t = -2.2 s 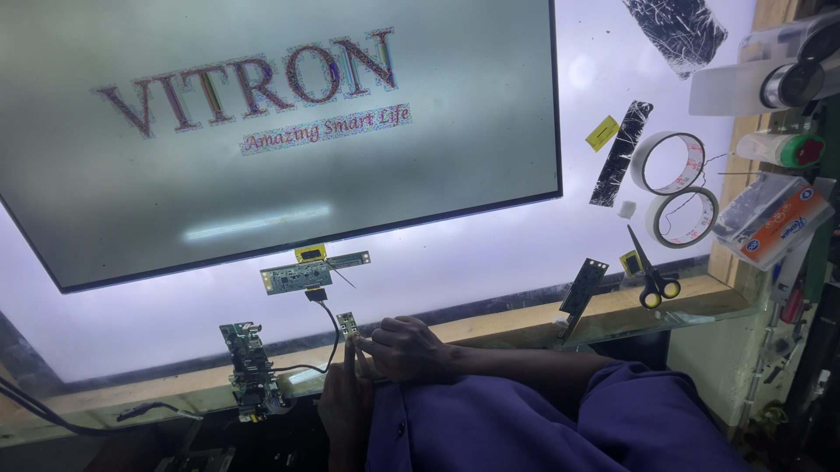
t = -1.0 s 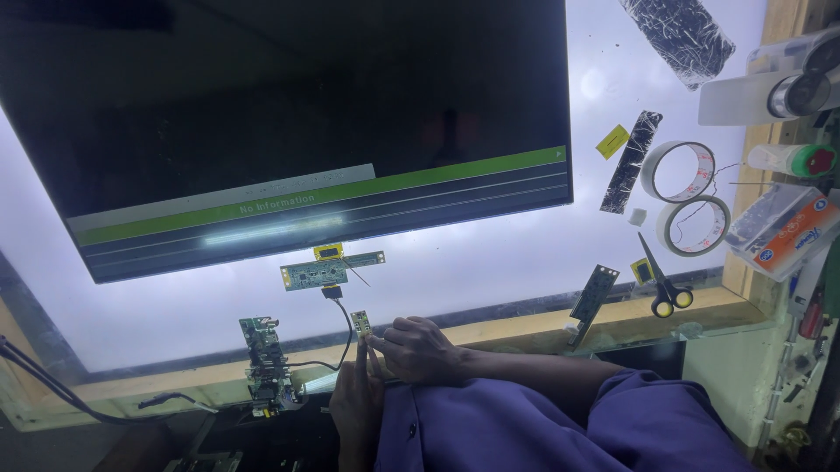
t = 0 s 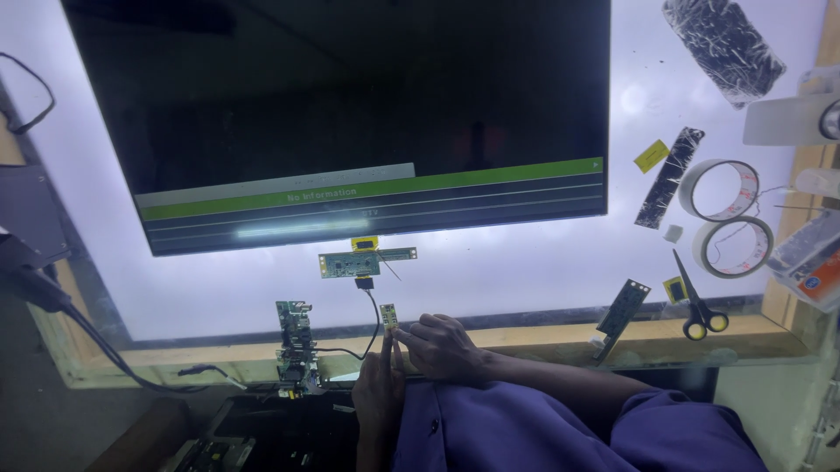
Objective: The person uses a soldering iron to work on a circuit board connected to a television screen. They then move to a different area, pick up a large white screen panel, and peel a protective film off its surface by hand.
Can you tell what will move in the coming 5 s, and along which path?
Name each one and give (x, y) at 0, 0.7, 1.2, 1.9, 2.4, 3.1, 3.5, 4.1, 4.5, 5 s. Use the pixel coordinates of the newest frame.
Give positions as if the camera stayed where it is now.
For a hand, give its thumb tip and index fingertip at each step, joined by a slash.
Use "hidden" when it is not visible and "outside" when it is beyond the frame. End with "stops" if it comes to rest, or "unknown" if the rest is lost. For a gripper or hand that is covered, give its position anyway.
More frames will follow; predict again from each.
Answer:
left hand: (393, 367)/(387, 333) (388, 368)/(385, 339) (389, 376)/(381, 345) (389, 383)/(382, 347) (391, 384)/(383, 348) (388, 383)/(382, 347) (388, 379)/(379, 352) (390, 376)/(381, 344) stops
right hand: (412, 341)/(393, 331) (406, 349)/(387, 342) (402, 354)/(384, 355) (401, 367)/(387, 363) (401, 365)/(387, 363) (398, 368)/(386, 365) (403, 360)/(382, 361) stops

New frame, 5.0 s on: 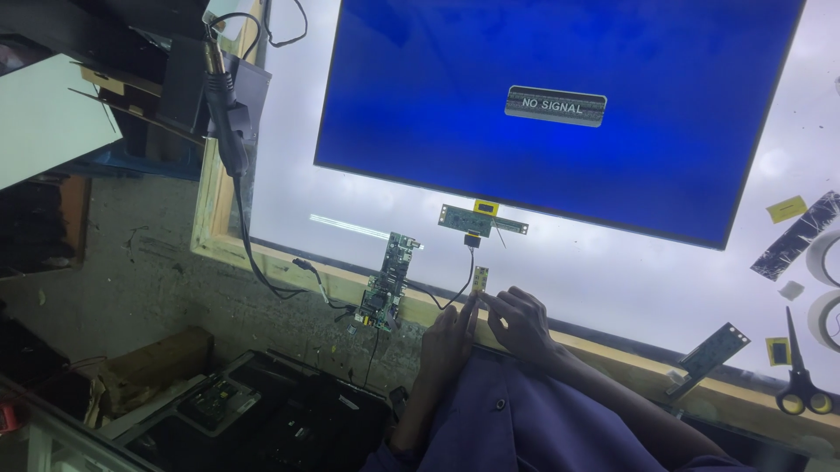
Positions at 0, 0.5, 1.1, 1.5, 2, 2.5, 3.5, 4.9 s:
thin black power cord: (370, 363) (370, 363) (370, 363) (370, 363) (370, 363) (370, 363) (330, 343) (332, 322)
left hand: (468, 327)/(476, 292) (465, 326)/(472, 292) (452, 315)/(459, 285) (450, 312)/(461, 284) (449, 321)/(459, 285) (454, 380)/(454, 344) (337, 328)/(341, 323) (345, 323)/(348, 317)
right hand: (491, 308)/(480, 301) (489, 307)/(476, 299) (474, 290)/(462, 287) (477, 280)/(462, 278) (479, 288)/(460, 281) (484, 314)/(471, 303) (365, 324)/(354, 324) (357, 311)/(359, 319)

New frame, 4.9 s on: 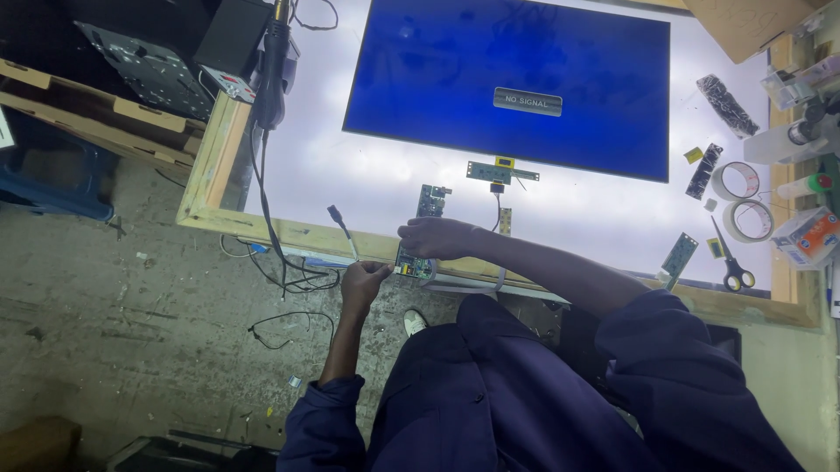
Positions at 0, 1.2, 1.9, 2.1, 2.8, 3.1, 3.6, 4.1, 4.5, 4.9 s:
thin black power cord: (328, 319) (307, 334) (324, 335) (337, 325) (346, 328) stops
left hand: (391, 269)/(387, 270) (367, 284)/(363, 283) (418, 327)/(410, 312) (441, 326)/(435, 308) (401, 350)/(400, 345) (413, 337)/(411, 332) (422, 367)/(419, 359) (461, 311)/(456, 324) (502, 223)/(494, 222) (500, 228)/(495, 231)
right hand: (414, 245)/(417, 252) (413, 243)/(421, 249) (427, 247)/(411, 255) (420, 255)/(407, 256) (522, 215)/(520, 212) (509, 179)/(512, 180) (506, 184)/(512, 178) (511, 172)/(515, 172) stops

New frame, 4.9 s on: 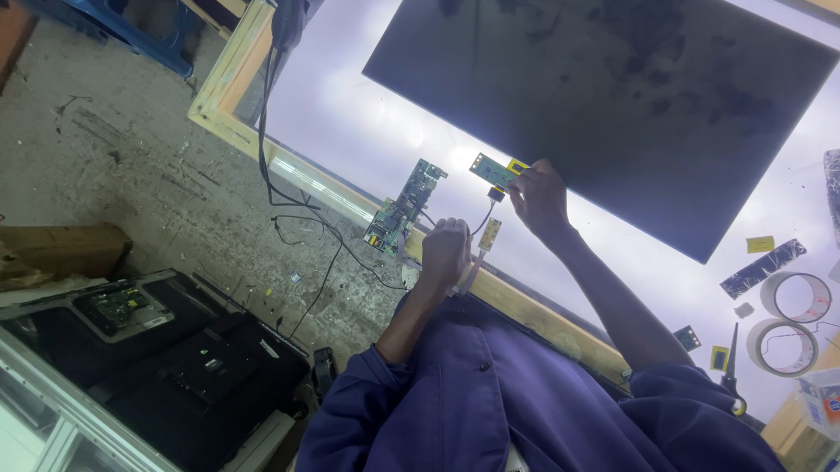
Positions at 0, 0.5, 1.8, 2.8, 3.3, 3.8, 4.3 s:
long green main circuit board: (403, 207) (407, 210) (407, 230) (407, 230) (407, 230) hidden hidden
short black display cable: (474, 231) (483, 224) (443, 245) (495, 220) hidden hidden hidden
left hand: (470, 239)/(463, 240) (485, 228)/(471, 223) (494, 221)/(498, 216) (500, 222)/(492, 222) (335, 351)/(336, 333) outside outside
right hand: (511, 187)/(514, 189) (511, 189)/(513, 190) (509, 196)/(514, 196) (520, 201)/(518, 201) unknown

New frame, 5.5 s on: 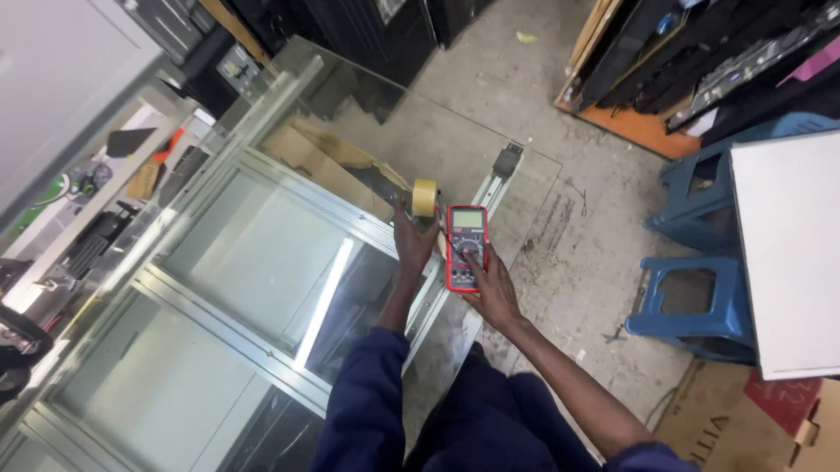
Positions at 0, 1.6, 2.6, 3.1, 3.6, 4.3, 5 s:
tan tape roll: (424, 198) hidden hidden (321, 173) stops
red multimeter with leads: (467, 248) hidden hidden (381, 135) stops
large white screen panel: (793, 256) (793, 256) (770, 259) (757, 272) (621, 262) (413, 353) (385, 390)
left hand: (438, 224)/(399, 199) (616, 146)/(620, 136) (825, 142)/(802, 138) (762, 147)/(736, 150) (516, 387)/(493, 382) outside outside
right hand: (464, 295)/(467, 251) (808, 377)/(820, 390) (822, 372)/(830, 368) outside (810, 261)/(790, 236) (515, 230)/(512, 219) (483, 256)/(478, 220)

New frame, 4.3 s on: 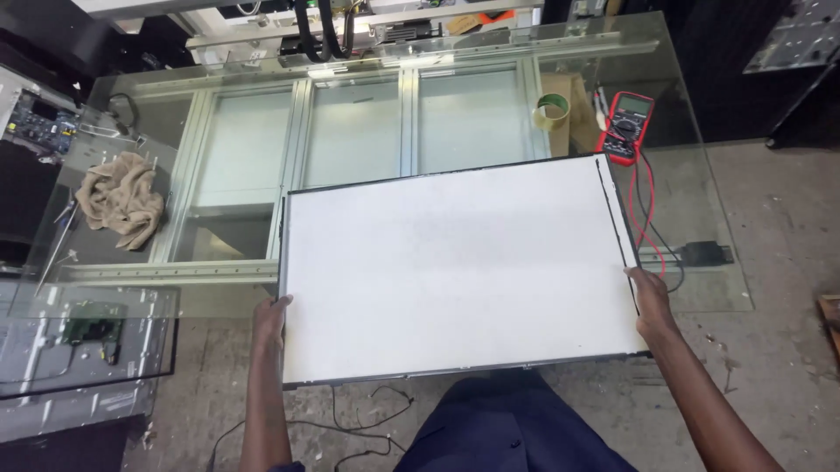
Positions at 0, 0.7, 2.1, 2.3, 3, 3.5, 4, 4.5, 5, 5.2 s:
large white screen panel: (459, 269) (415, 260) (433, 243) stops
translucent white film sheet: hidden (407, 258) (401, 350) (369, 420) outside outside outside outside outside outside
left hand: (292, 295)/(280, 298) (248, 278)/(252, 274) (184, 297)/(194, 280) (235, 342)/(257, 297) outside outside outside outside outside outside
right hand: (620, 267)/(630, 265) (576, 258)/(604, 235) (622, 350)/(631, 320) unknown

